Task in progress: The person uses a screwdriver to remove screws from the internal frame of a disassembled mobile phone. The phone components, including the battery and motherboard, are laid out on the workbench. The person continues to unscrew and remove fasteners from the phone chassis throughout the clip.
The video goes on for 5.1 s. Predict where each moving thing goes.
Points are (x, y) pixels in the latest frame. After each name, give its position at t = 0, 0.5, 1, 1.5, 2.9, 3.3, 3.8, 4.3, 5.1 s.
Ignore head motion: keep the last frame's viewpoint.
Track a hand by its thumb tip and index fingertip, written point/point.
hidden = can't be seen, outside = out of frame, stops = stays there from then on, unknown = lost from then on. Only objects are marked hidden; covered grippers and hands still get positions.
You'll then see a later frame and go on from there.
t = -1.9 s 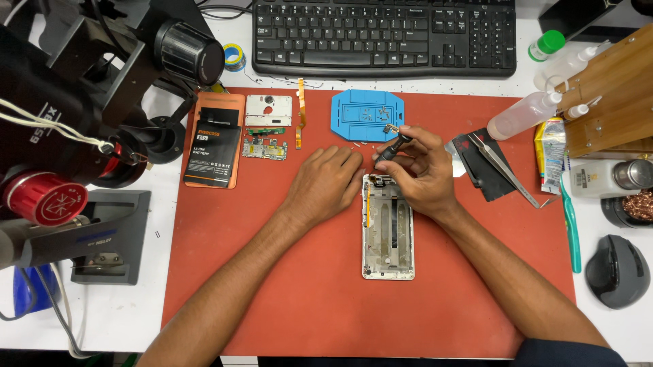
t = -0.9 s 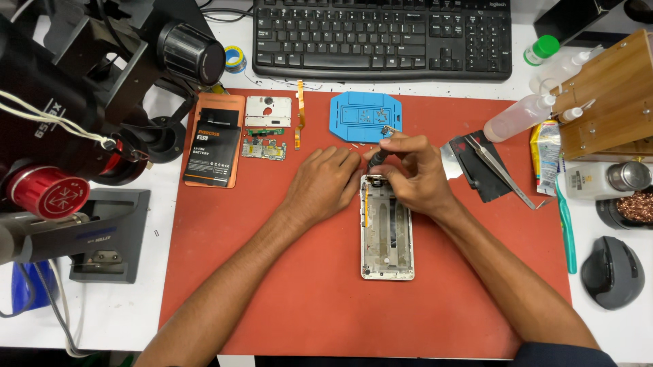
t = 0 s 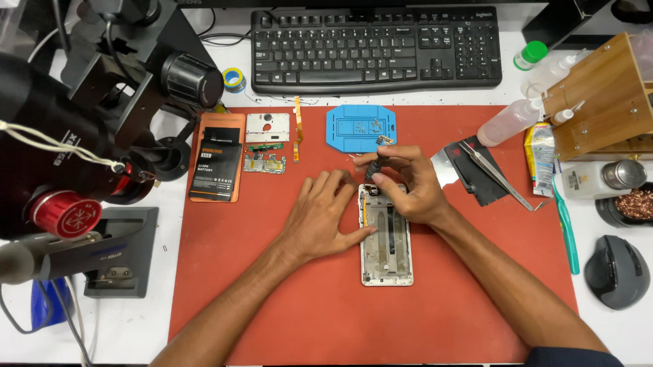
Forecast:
left hand: (373, 229)/(357, 189) (381, 292)/(361, 183) (371, 299)/(361, 179) (365, 294)/(360, 183) (378, 263)/(361, 184) (372, 295)/(360, 183) (370, 298)/(357, 182) (366, 294)/(356, 182) (351, 212)/(348, 177)
right hand: (371, 175)/(375, 147) (369, 179)/(380, 145) (360, 190)/(371, 161) (368, 178)/(372, 150) (366, 177)/(367, 151) (364, 181)/(375, 147) (365, 181)/(379, 149) (369, 178)/(379, 144) (367, 178)/(380, 150)

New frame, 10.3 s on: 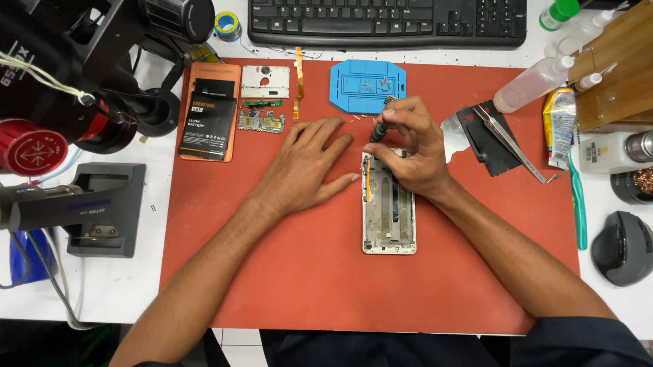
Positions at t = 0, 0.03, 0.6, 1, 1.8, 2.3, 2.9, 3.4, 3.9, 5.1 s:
black precision screwdriver: (380, 131) (380, 130) (378, 133) (379, 128) (382, 126) (407, 102) (413, 67) (410, 57) (410, 104) (384, 165)
left hand: (354, 177)/(350, 139) (354, 177)/(350, 140) (354, 177)/(350, 140) (354, 177)/(349, 140) (353, 177)/(350, 139) (358, 176)/(349, 139) (355, 174)/(347, 139) (355, 174)/(346, 139) (356, 173)/(348, 140) (363, 236)/(363, 143)
right hand: (368, 146)/(386, 111) (369, 144)/(386, 112) (374, 143)/(378, 117) (376, 137)/(383, 109) (379, 136)/(389, 106) (405, 106)/(434, 67) (409, 67)/(453, 40) (404, 59)/(444, 29) (404, 106)/(439, 66) (372, 181)/(401, 138)

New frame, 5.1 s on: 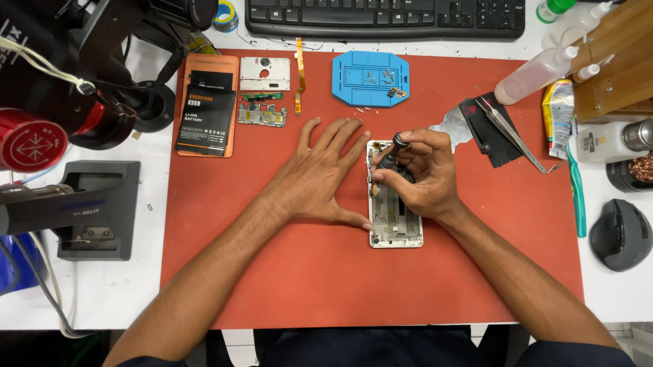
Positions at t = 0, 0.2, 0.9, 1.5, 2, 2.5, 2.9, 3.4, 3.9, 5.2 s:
black precision screwdriver: (390, 159) (389, 159) (383, 173) (383, 177) (385, 178) (378, 176) (382, 179) (385, 177) stops
right hand: (377, 176)/(408, 132) (376, 177)/(405, 133) (380, 188)/(396, 161) (378, 190)/(399, 161) (372, 197)/(394, 166) (376, 185)/(379, 161) (373, 194)/(392, 169) (374, 199)/(391, 168) (378, 187)/(390, 165) (377, 190)/(393, 161)

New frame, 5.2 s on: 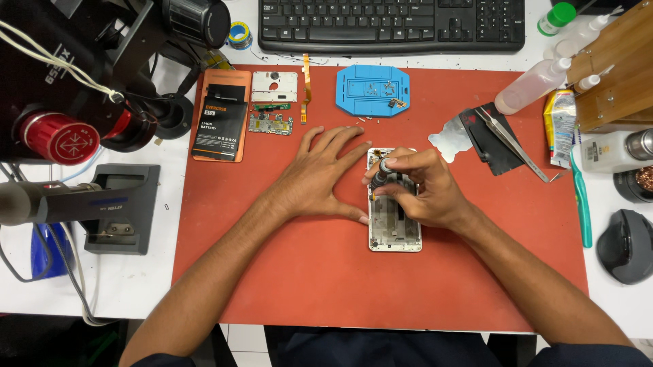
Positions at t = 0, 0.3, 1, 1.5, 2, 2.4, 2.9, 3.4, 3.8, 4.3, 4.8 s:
black precision screwdriver: (380, 176) (379, 176) (380, 176) (379, 176) (381, 174) (379, 173) (377, 176) (397, 148) (414, 116) (421, 98) (411, 93)
left hand: (365, 229)/(370, 149) (365, 227)/(370, 149) (365, 229)/(370, 148) (366, 229)/(370, 149) (366, 229)/(369, 150) (366, 228)/(371, 149) (366, 229)/(370, 150) (366, 228)/(370, 149) (367, 227)/(371, 148) (366, 226)/(370, 150) (371, 164)/(352, 120)
right hand: (376, 193)/(390, 164) (370, 194)/(386, 164) (379, 188)/(388, 159) (378, 187)/(388, 165) (376, 191)/(393, 157) (377, 186)/(388, 155) (377, 185)/(382, 158) (395, 161)/(416, 115) (406, 122)/(443, 88) (406, 96)/(460, 77) (392, 94)/(434, 80)

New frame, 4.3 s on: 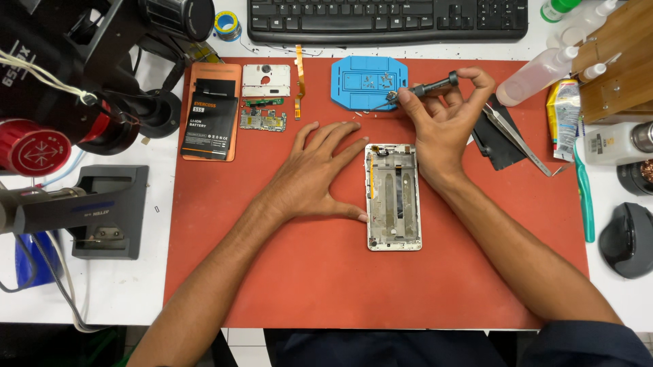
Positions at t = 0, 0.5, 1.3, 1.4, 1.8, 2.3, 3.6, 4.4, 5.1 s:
black precision screwdriver: (420, 91) (409, 87) (422, 88) (427, 85) (419, 113) (390, 164) (378, 190) (381, 189) (385, 183)
left hand: (364, 226)/(367, 146) (369, 162)/(348, 115) (375, 155)/(364, 94) (374, 155)/(360, 94) (353, 146)/(352, 122) (347, 160)/(350, 147) (382, 261)/(372, 146) (375, 245)/(369, 142) (375, 232)/(366, 144)
right hand: (404, 89)/(462, 68) (390, 87)/(434, 72) (403, 89)/(446, 74) (414, 85)/(452, 71) (406, 121)/(445, 83) (377, 180)/(406, 136) (366, 206)/(381, 180) (367, 209)/(386, 179) (377, 203)/(392, 169)

